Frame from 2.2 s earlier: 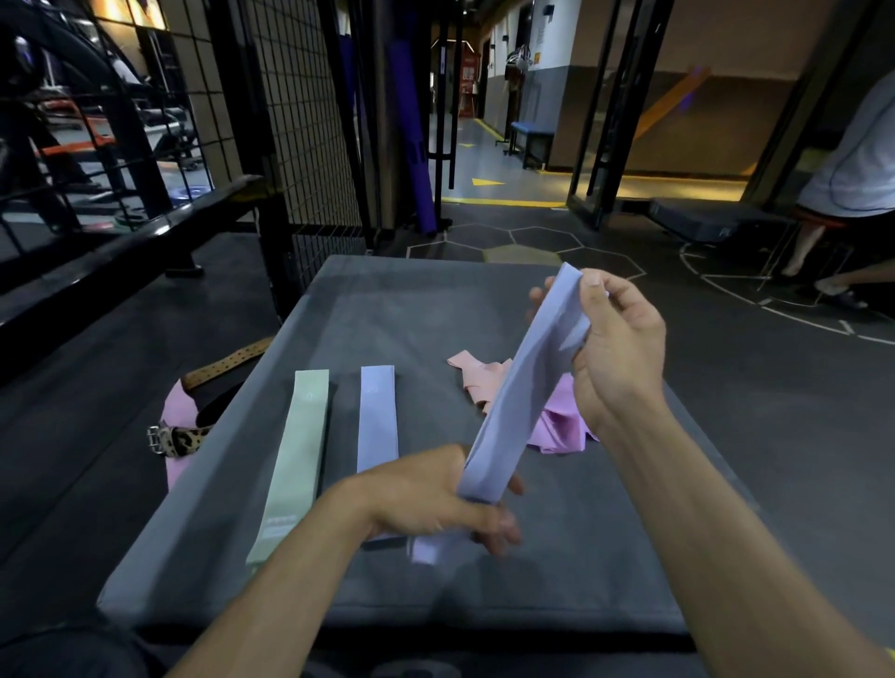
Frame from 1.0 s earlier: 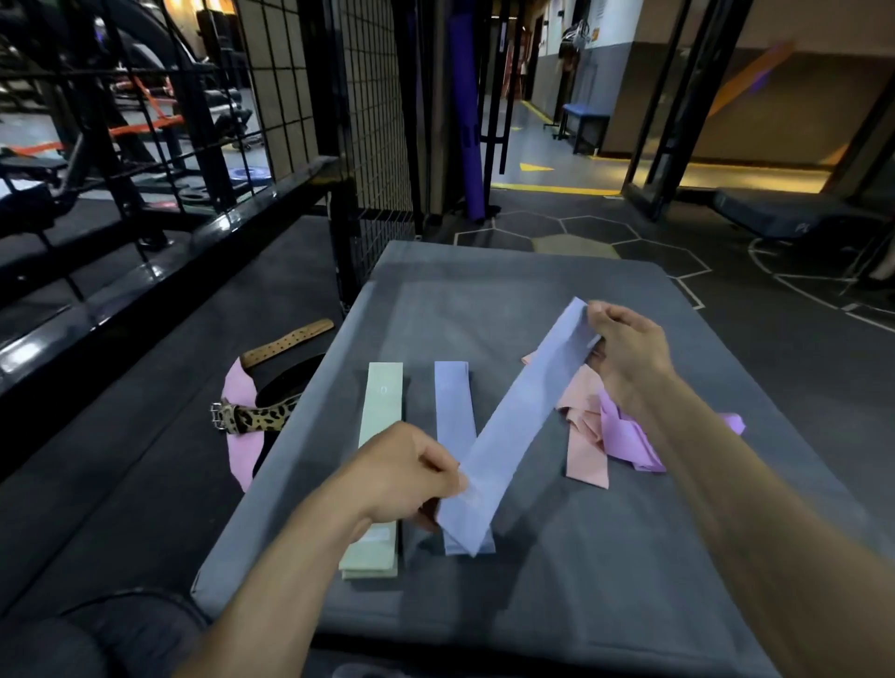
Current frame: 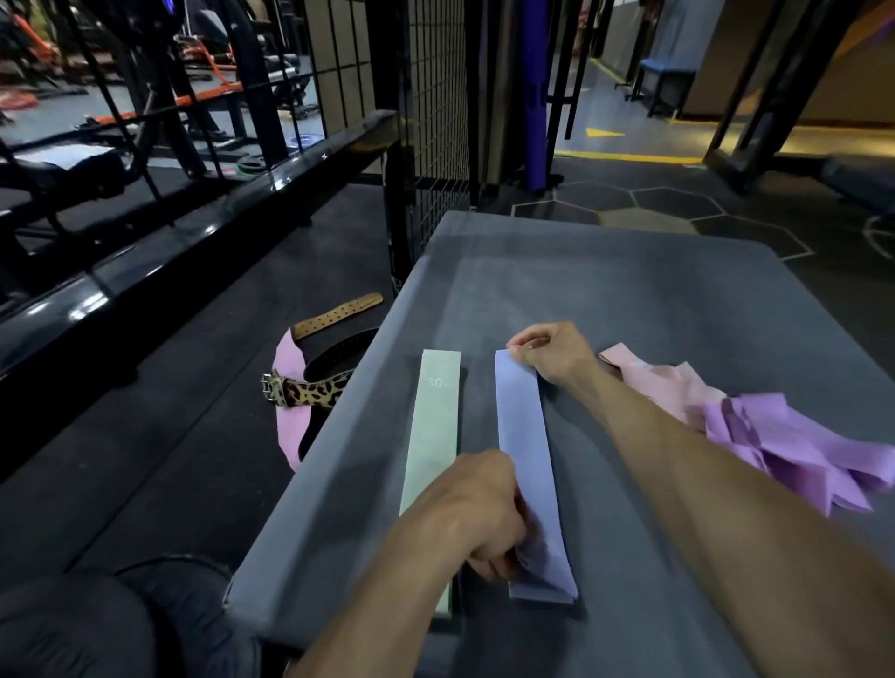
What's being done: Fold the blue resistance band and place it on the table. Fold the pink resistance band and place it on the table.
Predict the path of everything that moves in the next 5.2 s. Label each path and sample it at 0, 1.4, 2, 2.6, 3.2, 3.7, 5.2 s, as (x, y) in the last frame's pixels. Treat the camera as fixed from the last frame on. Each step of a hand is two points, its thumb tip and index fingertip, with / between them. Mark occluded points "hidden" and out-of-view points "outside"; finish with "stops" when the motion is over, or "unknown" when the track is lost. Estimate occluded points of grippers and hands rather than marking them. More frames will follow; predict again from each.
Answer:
blue resistance band: (529, 461) (536, 471) (591, 456) stops
bunch of purple resistance bands: (794, 447) (794, 447) (851, 466) outside outside hidden hidden
left hand: (494, 535)/(508, 546) (507, 540)/(507, 534) (638, 493)/(637, 483) (674, 448)/(697, 392) (771, 454)/(821, 426) (807, 449)/(829, 436) (854, 380)/(871, 365)
right hand: (514, 354)/(510, 350) (546, 502)/(564, 509) (747, 517)/(793, 425) (840, 492)/(817, 478) outside outside/(882, 424) outside

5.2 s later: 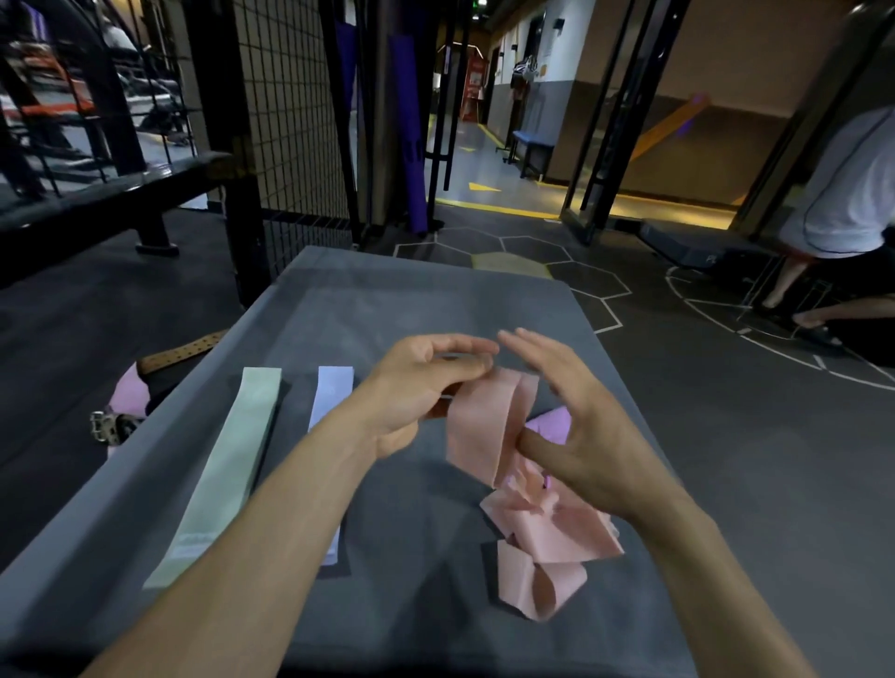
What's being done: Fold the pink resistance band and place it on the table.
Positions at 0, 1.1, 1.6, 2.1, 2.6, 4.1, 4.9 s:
pink resistance band: (489, 426) (473, 422) (441, 433) (442, 434) (395, 423) (403, 491) (403, 491)
pink resistance band: hidden hidden hidden hidden hidden (537, 584) (621, 403)
left hand: (488, 362)/(500, 352) (429, 325)/(440, 329) (312, 369)/(322, 360) (319, 433)/(343, 441) (387, 529)/(417, 527) (435, 528)/(445, 525) (475, 439)/(490, 437)
right hand: (515, 431)/(502, 339) (476, 461)/(474, 455) (532, 469)/(532, 469) (546, 406)/(545, 405) (426, 365)/(427, 364) (516, 557)/(513, 492) (637, 377)/(624, 375)

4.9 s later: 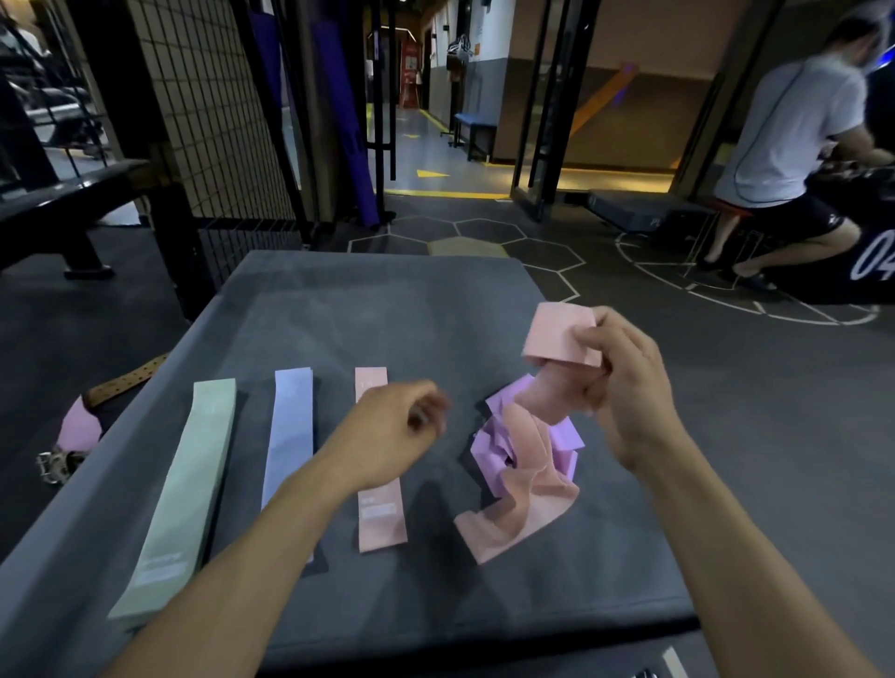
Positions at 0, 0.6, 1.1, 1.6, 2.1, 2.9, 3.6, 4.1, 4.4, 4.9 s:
pink resistance band: (562, 363) (455, 391) (419, 430) (424, 405) (428, 396) (367, 398) (339, 425) (340, 429) (323, 431) (353, 493)
left hand: (436, 419)/(449, 415) (386, 385)/(396, 367) (315, 383)/(322, 344) (330, 429)/(347, 425) (357, 460)/(360, 468) (360, 489)/(366, 478) (350, 511)/(359, 509) (348, 529)/(366, 523) (355, 507)/(368, 513) (402, 488)/(400, 493)
right hand: (576, 337)/(563, 337) (522, 383)/(523, 386) (490, 422)/(497, 438) (539, 337)/(530, 324) (544, 328)/(537, 326) (424, 299)/(424, 297) (372, 369)/(372, 365) (371, 363)/(378, 357) (428, 370)/(429, 369) (530, 408)/(547, 415)

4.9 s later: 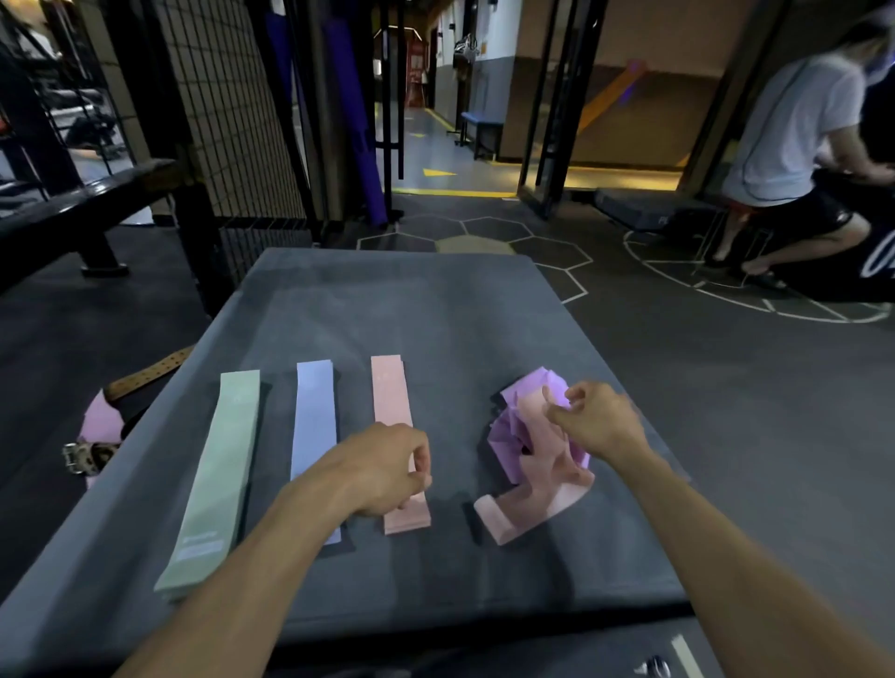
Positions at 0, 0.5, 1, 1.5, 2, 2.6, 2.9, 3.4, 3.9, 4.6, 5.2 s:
pink resistance band: (545, 475) (548, 448) (560, 444) (546, 417) (483, 418) (472, 432) (466, 428) (487, 395) (534, 394) (484, 455) (504, 445)
left hand: (426, 472)/(424, 476) (454, 435)/(453, 441) (448, 426)/(450, 435) (488, 402)/(479, 382) (438, 348)/(460, 366) (441, 337)/(465, 361) (445, 343)/(461, 364) (460, 355)/(479, 345) (452, 483)/(451, 492) (431, 380)/(441, 368) (458, 368)/(456, 355)
right hand: (546, 398)/(562, 405) (555, 375)/(554, 378) (590, 364)/(597, 367) (543, 347)/(560, 354) (500, 355)/(498, 332) (474, 376)/(470, 352) (482, 354)/(479, 345) (509, 293)/(505, 287) (631, 293)/(628, 290) (592, 504)/(602, 507) (483, 397)/(484, 406)

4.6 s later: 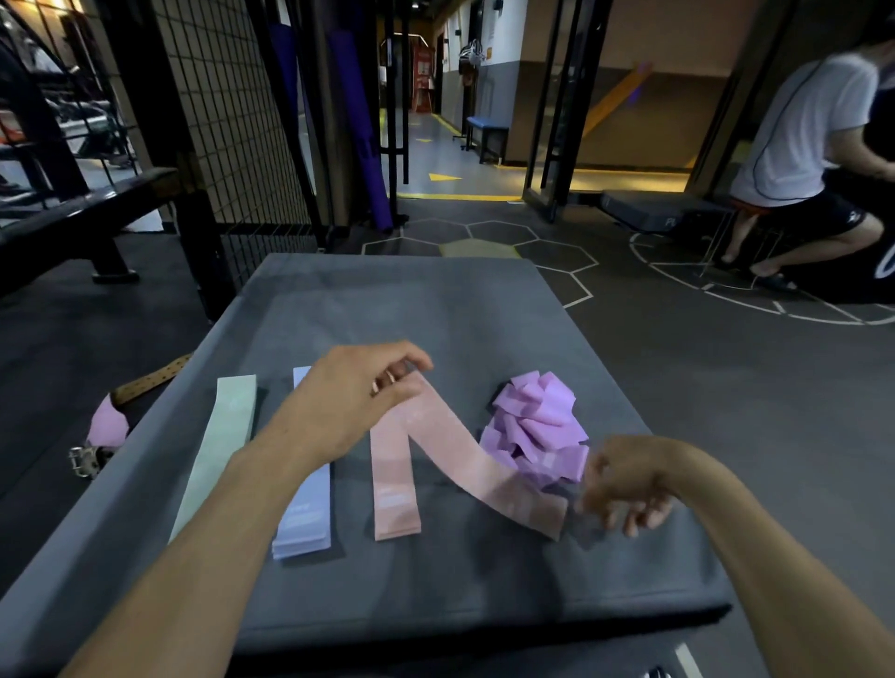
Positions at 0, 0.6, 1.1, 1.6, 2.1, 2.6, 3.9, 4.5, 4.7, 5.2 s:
pink resistance band: (468, 461) (507, 436) (426, 386) (405, 386) (407, 400) (411, 405) (416, 415) (421, 422) stops
bunch of purple resistance bands: (537, 429) (537, 429) (537, 429) (537, 429) (537, 429) (537, 429) (537, 429) (537, 429) (564, 392) (548, 412)
left hand: (419, 385)/(430, 373) (445, 373)/(443, 360) (382, 293)/(379, 288) (380, 350)/(385, 348) (380, 362)/(389, 363) (381, 363)/(390, 362) (411, 368)/(382, 354) (420, 362)/(401, 348) (420, 393)/(416, 393) (429, 485)/(412, 496)
right hand: (586, 512)/(597, 514) (470, 402)/(472, 411) (439, 506)/(428, 489) (389, 492)/(379, 477) (400, 489)/(394, 470) (406, 496)/(397, 471) (415, 505)/(408, 478) (451, 464)/(448, 444) (494, 461)/(497, 432) (552, 427)/(554, 424)

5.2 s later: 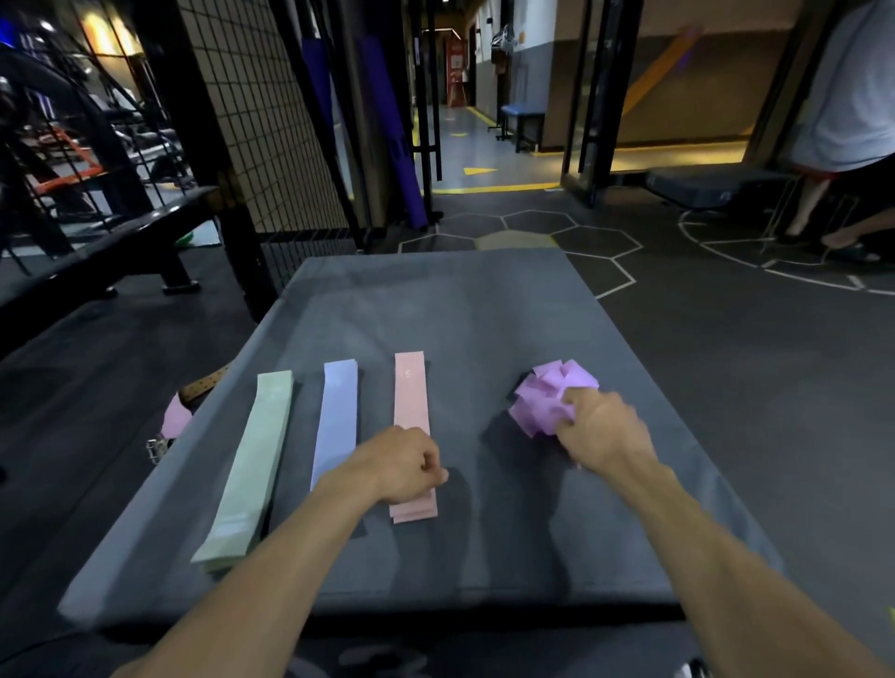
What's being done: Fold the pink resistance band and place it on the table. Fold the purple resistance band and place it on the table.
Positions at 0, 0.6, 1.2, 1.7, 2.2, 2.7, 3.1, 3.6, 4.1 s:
purple resistance band: hidden (605, 403) (562, 420) (487, 436) (487, 432) (538, 374) (563, 389) (506, 447) (483, 389)
bunch of purple resistance bands: (551, 397) (588, 396) stops
left hand: (444, 471)/(428, 481) (547, 424)/(536, 352) (516, 380)/(527, 395) (496, 360)/(513, 356) (492, 363)/(497, 353) (505, 472)/(511, 456) (459, 452)/(463, 450) (462, 391)/(465, 385) (463, 295)/(465, 288)
right hand: (567, 414)/(571, 412) (613, 328)/(604, 315) (591, 349)/(600, 351) (518, 351)/(504, 356) (499, 350)/(498, 364) (626, 260)/(614, 308) (695, 305)/(669, 325) (608, 449)/(617, 452) (498, 459)/(505, 454)

